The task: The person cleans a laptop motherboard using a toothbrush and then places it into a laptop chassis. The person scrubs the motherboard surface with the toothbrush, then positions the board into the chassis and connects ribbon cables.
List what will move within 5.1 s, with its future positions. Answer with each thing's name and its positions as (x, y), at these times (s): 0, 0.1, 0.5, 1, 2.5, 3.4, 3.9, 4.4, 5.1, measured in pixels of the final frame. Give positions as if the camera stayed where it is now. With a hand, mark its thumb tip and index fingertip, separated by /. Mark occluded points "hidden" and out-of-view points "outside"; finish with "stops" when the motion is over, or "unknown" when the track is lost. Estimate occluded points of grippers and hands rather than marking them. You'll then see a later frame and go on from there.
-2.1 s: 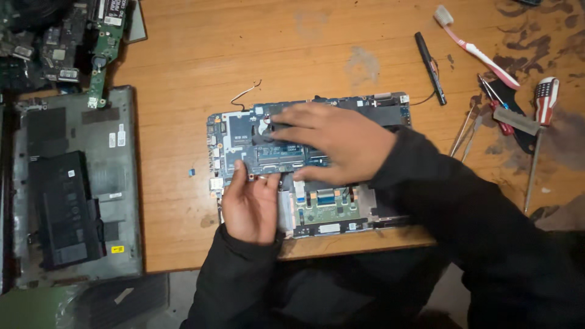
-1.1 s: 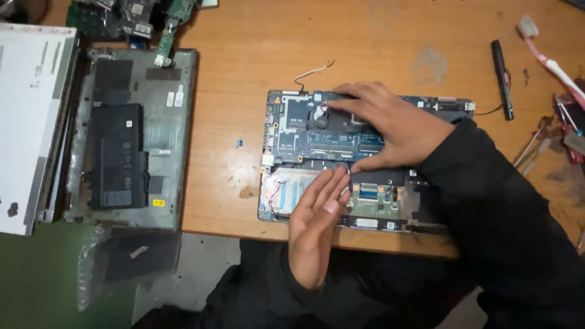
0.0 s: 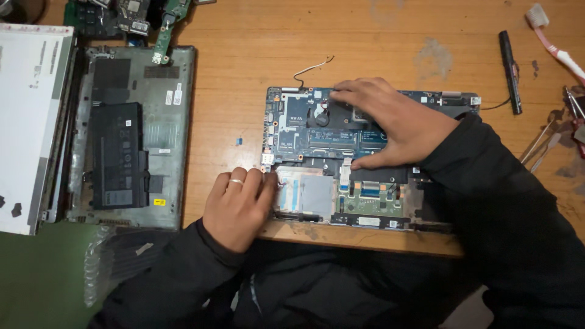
blue laptop motherboard: (359, 128) (360, 128) (358, 129) (356, 128) (365, 124) stops
black display cable with connector: hidden hidden hidden hidden hidden (444, 64) (434, 74) (406, 89) (406, 89)
left hand: (267, 193)/(270, 170) (268, 189)/(266, 174) (265, 208)/(270, 185) (268, 174)/(261, 148) (363, 123)/(368, 91) (367, 122)/(369, 92) stops
right hand: (355, 170)/(335, 94) (355, 170)/(335, 95) (355, 172)/(337, 110) (359, 164)/(343, 107) (392, 96)/(397, 79) (464, 35)/(462, 47) (468, 55)/(456, 36) (489, 99)/(493, 95) (475, 96)/(479, 100)

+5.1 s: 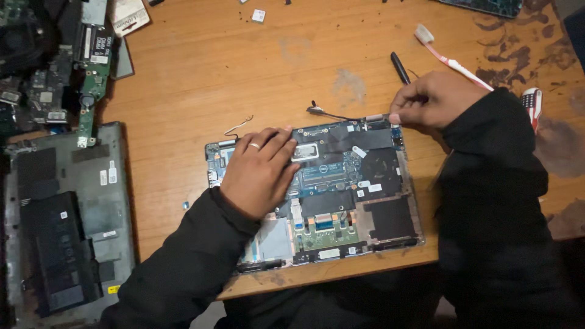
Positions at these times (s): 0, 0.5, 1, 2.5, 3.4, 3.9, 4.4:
blue laptop motherboard: (301, 164) (301, 164) (298, 167) (294, 185) stops
white ribbon cable: (297, 214) (297, 214) (297, 214) (293, 224) (294, 224) stops
left hand: (296, 167)/(294, 141) (296, 166)/(292, 141) (292, 162)/(290, 143) (298, 260)/(287, 226) (297, 257)/(286, 236) (300, 258)/(289, 238) (300, 260)/(292, 241)
right hand: (389, 118)/(395, 118) (388, 116)/(407, 114) (386, 122)/(402, 119) (300, 226)/(288, 212) stops

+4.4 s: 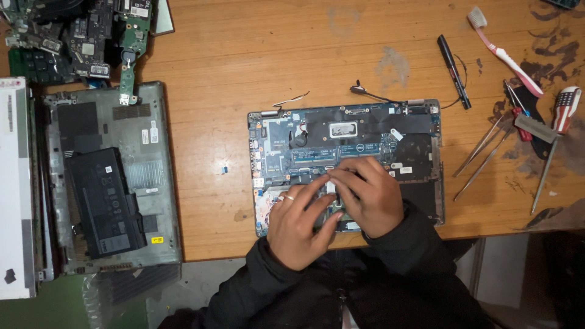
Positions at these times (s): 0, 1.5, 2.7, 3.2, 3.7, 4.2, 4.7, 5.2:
small blue plastic tab: (225, 170) (225, 170) (219, 170) hidden hidden hidden (343, 220) (345, 212)
left hand: (337, 215)/(331, 196) (336, 211)/(329, 192) (220, 177)/(216, 164) (222, 168)/(221, 166) (238, 192)/(237, 186) (326, 228)/(326, 225) (333, 216)/(336, 219) (332, 212)/(344, 210)
right hand: (337, 182)/(332, 169) (334, 177)/(339, 168) (332, 176)/(340, 171) (332, 176)/(339, 170) (335, 175)/(338, 169) (360, 184)/(363, 178) (345, 228)/(352, 216) (348, 218)/(353, 205)

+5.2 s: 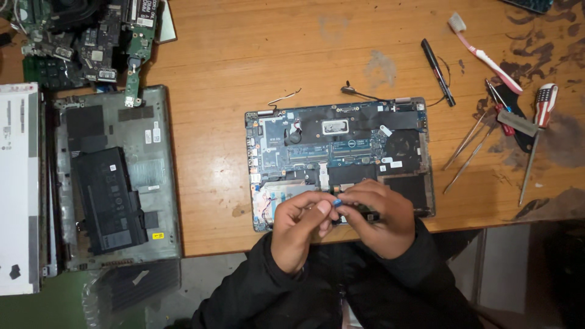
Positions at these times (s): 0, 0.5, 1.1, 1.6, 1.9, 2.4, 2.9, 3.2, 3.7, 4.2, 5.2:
small blue plastic tab: (336, 203) (335, 201) (339, 204) (338, 203) (337, 204) (338, 204) (336, 202) (335, 205) (329, 185) (323, 167) (320, 164)
left hand: (325, 204)/(336, 202) (329, 205)/(334, 204) (332, 210)/(338, 205) (331, 208)/(335, 203) (329, 207)/(338, 199) (329, 208)/(338, 200) (327, 206)/(337, 200) (327, 204)/(339, 200) (325, 205)/(323, 177) stops
right hand: (339, 210)/(343, 195) (341, 209)/(341, 200) (346, 205)/(343, 204) (343, 209)/(348, 203) (338, 207)/(348, 204) (340, 209)/(351, 201) (339, 207)/(348, 203) (340, 208)/(347, 202) (340, 185)/(343, 180) (328, 173)/(326, 165) (325, 171)/(325, 165)

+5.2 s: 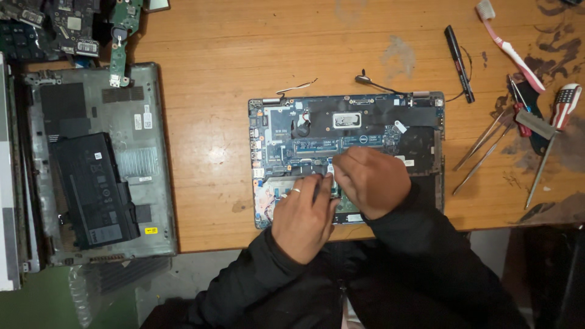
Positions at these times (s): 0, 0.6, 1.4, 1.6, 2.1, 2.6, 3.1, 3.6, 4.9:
left hand: (336, 203)/(329, 175) (341, 200)/(331, 169) (344, 204)/(330, 165) (343, 206)/(330, 165) (348, 207)/(329, 166) (348, 207)/(331, 167) (342, 211)/(331, 170) (347, 209)/(334, 169) (313, 135)/(311, 110)
right hand: (336, 169)/(337, 162) (341, 168)/(341, 158) (344, 167)/(345, 160) (341, 177)/(339, 166) (334, 165)/(344, 161) (339, 163)/(345, 155) (346, 177)/(336, 160) (351, 186)/(341, 170) (414, 83)/(413, 71)

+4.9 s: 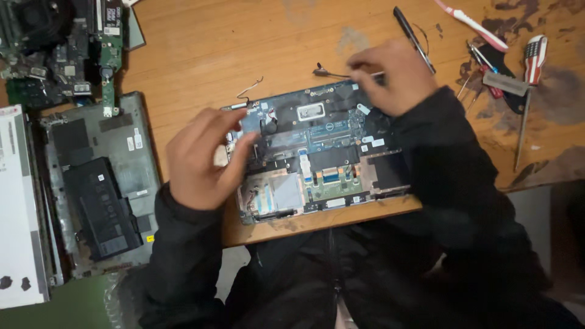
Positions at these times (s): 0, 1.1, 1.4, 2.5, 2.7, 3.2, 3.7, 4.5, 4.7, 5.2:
black display cable with connector: (336, 75) (327, 89) (327, 90) (326, 88) (324, 88) (326, 91) (326, 91) (332, 87) (339, 86) (344, 86)
left hand: (253, 137)/(244, 116) (313, 100)/(312, 93) (312, 99)/(311, 93) (309, 106)/(311, 98) (310, 105)/(310, 100) (316, 99)/(312, 95) (314, 101)/(314, 93) (316, 99)/(316, 83) (324, 111)/(329, 86) (328, 113)/(332, 91)
right hand: (358, 74)/(355, 64) (337, 98)/(331, 91) (344, 91)/(333, 86) (345, 108)/(324, 91) (344, 101)/(326, 92) (331, 95)/(328, 89) (351, 91)/(329, 88) (367, 53)/(359, 44) (371, 52)/(371, 46) (361, 73)/(364, 69)

